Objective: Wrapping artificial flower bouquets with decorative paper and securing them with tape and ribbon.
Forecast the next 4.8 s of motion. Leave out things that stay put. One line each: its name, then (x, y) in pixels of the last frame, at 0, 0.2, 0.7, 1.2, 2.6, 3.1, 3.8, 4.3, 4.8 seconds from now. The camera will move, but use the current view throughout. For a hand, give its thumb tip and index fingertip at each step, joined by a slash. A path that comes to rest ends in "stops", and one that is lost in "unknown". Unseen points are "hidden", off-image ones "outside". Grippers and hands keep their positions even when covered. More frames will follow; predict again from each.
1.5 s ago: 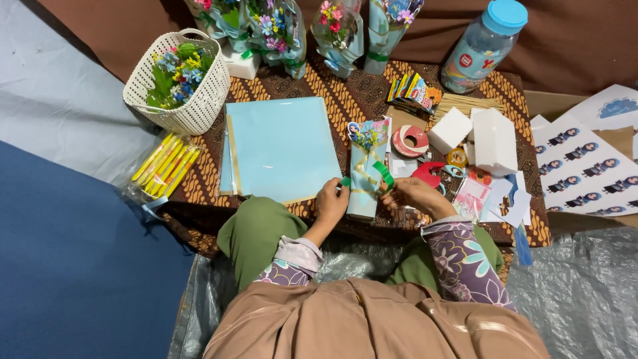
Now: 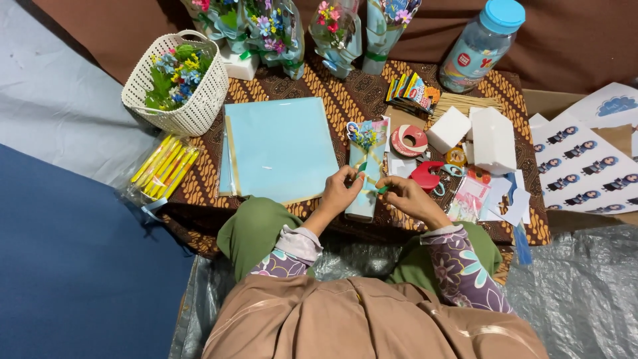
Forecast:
green ribbon: (367, 177) (370, 179) (370, 182) (361, 194) (371, 188) (370, 180) (365, 183) (366, 179) (361, 189)
left hand: (359, 179)/(351, 183) (359, 177)/(353, 182) (337, 168)/(333, 170) (302, 169)/(308, 165) (359, 163)/(361, 175) (366, 165)/(370, 178) (362, 187)/(365, 169) (366, 184)/(351, 163) (342, 190)/(340, 186)
right hand: (388, 200)/(378, 189) (382, 193)/(376, 190) (397, 182)/(393, 179) (411, 186)/(413, 189) (388, 183)/(385, 173) (376, 182)/(371, 171) (377, 177)/(372, 173) (366, 198)/(367, 188) (367, 200)/(366, 188)

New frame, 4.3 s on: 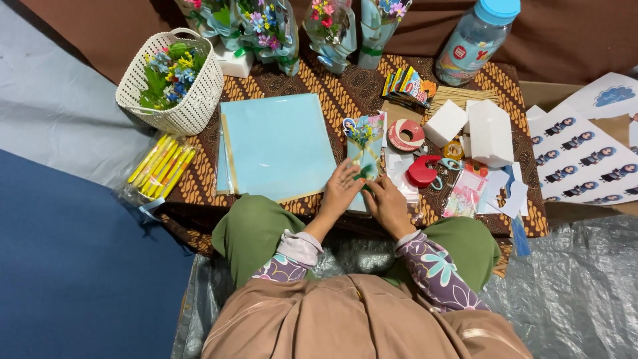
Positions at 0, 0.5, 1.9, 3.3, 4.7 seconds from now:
green ribbon: (365, 174) (360, 184) (334, 185) (349, 161) (355, 182)
left hand: (365, 178)/(350, 158) (341, 185)/(339, 181) (330, 188)/(337, 188) (350, 190)/(335, 185) (360, 218)/(354, 190)
right hand: (365, 193)/(365, 182) (366, 195)/(365, 183) (355, 194)/(355, 190) (349, 199)/(346, 190) (395, 194)/(384, 180)

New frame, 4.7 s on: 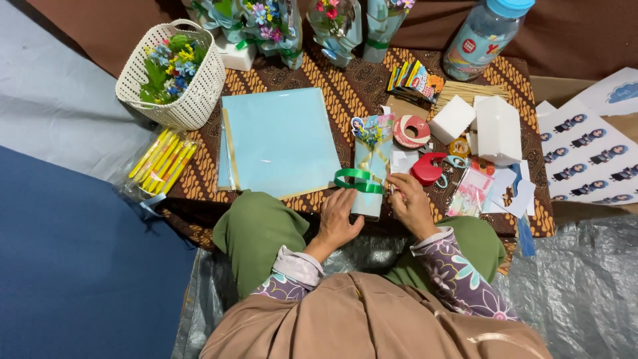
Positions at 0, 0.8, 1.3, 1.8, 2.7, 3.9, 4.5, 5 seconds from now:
flower bouquet wrapped in light blue paper: (371, 165) (371, 164) (359, 161) (358, 159) (355, 153) stops
green ribbon: (357, 181) (363, 177) (356, 194) (341, 188) (336, 176) (348, 158) stops
left hand: (362, 217)/(356, 189) (350, 185)/(332, 174) (344, 185)/(347, 176) (334, 182)/(336, 179) (334, 178)/(336, 175) (352, 197)/(352, 184) (343, 179)/(331, 177) (342, 182)/(335, 180)
right hand: (397, 194)/(386, 179) (356, 213)/(374, 193) (361, 213)/(364, 189) (357, 197)/(355, 187) (354, 180)/(351, 174) (363, 172)/(364, 176) (359, 181)/(354, 173) (354, 183)/(344, 177)

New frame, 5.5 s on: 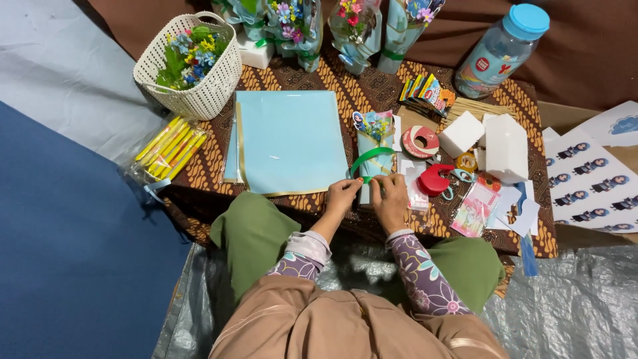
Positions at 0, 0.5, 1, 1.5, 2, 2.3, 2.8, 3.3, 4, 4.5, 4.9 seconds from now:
flower bouquet wrapped in light blue paper: (374, 157) (376, 159) (395, 141) (399, 142) (406, 148) (402, 148) (414, 150) (410, 155) (410, 155) (404, 156) (405, 154)
green ribbon: (365, 160) (370, 164) (363, 169) (366, 185) (381, 200) (379, 202) (369, 196) (366, 202) (364, 204) (352, 207) (362, 204)
left hand: (360, 182)/(358, 184) (366, 184)/(357, 188) (381, 178)/(361, 180) (382, 183)/(382, 183) (380, 197)/(385, 198) (373, 194)/(383, 194) (376, 198)/(380, 198) (381, 202)/(384, 192) (375, 202)/(381, 193) (368, 195)/(381, 195) (368, 196)/(379, 194)
right hand: (373, 182)/(375, 179) (377, 180)/(382, 184) (398, 182)/(401, 177) (400, 187)/(403, 173) (410, 199)/(411, 174) (416, 208)/(409, 174) (418, 202)/(401, 189) (397, 210)/(391, 194) (426, 204)/(395, 195) (433, 205)/(400, 193) (407, 204)/(400, 187)

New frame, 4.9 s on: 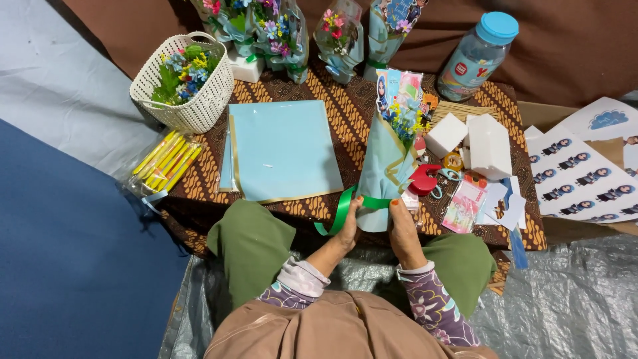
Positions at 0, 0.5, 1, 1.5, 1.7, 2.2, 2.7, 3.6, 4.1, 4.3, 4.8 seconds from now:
flower bouquet wrapped in light blue paper: (391, 153) (395, 153) (393, 153) (388, 140) (386, 140) (382, 166) (343, 155) (316, 133) (304, 133) (292, 141) (289, 148)
green ribbon: (353, 202) (358, 205) (360, 208) (363, 193) (362, 195) (347, 167) (332, 184) (320, 173) (308, 179) (291, 189) (290, 193)
left hand: (359, 195)/(369, 193) (372, 202)/(369, 183) (374, 204)/(364, 185) (361, 192)/(350, 163) (360, 194)/(347, 163) (365, 190)/(350, 177) (320, 181)/(337, 188) (318, 184)/(347, 179) (289, 182)/(321, 168) (277, 188)/(307, 174) (274, 194)/(306, 181)
right hand: (395, 199)/(388, 184) (376, 206)/(383, 194) (372, 204)/(380, 193) (375, 205)/(373, 198) (366, 202)/(368, 203) (348, 141)/(344, 132) (432, 217)/(430, 211) (439, 198)/(437, 193) (450, 173)/(444, 167) (436, 193)/(435, 153) (432, 184)/(435, 169)

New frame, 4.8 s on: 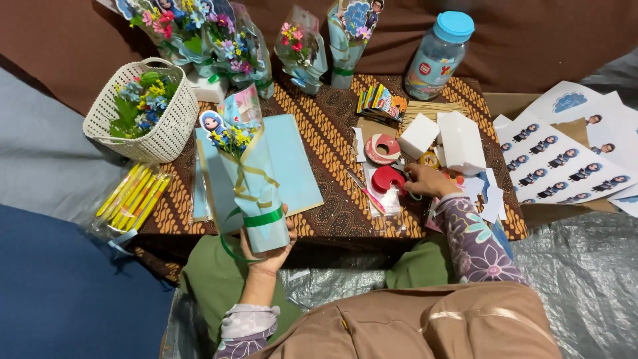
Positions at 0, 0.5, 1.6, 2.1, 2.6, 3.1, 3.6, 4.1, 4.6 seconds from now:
flower bouquet wrapped in light blue paper: (250, 172) (251, 174) (332, 124) (338, 126) (334, 126) (335, 126) (336, 125) (354, 125) (368, 156)
green ribbon: (257, 218) (254, 225) (324, 165) (330, 165) (328, 163) (328, 162) (330, 163) (340, 169) (340, 204)
red tape dispenser: (387, 179) (382, 177) (344, 201) (348, 202) (348, 200) (349, 199) (349, 199) (340, 203) hidden
left hand: (240, 222)/(273, 203) (239, 224)/(274, 205) (313, 166)/(325, 164) (321, 161)/(330, 163) (320, 160)/(331, 162) (318, 157)/(331, 160) (319, 157)/(331, 160) (331, 166)/(329, 159) (339, 200)/(336, 181)
right hand: (404, 187)/(406, 171) (397, 190)/(395, 177) (351, 201)/(347, 202) (343, 197)/(353, 200) (356, 197)/(360, 202) (360, 203)/(362, 205) (361, 204)/(364, 207) (382, 199)/(380, 185) (350, 216)/(342, 206)

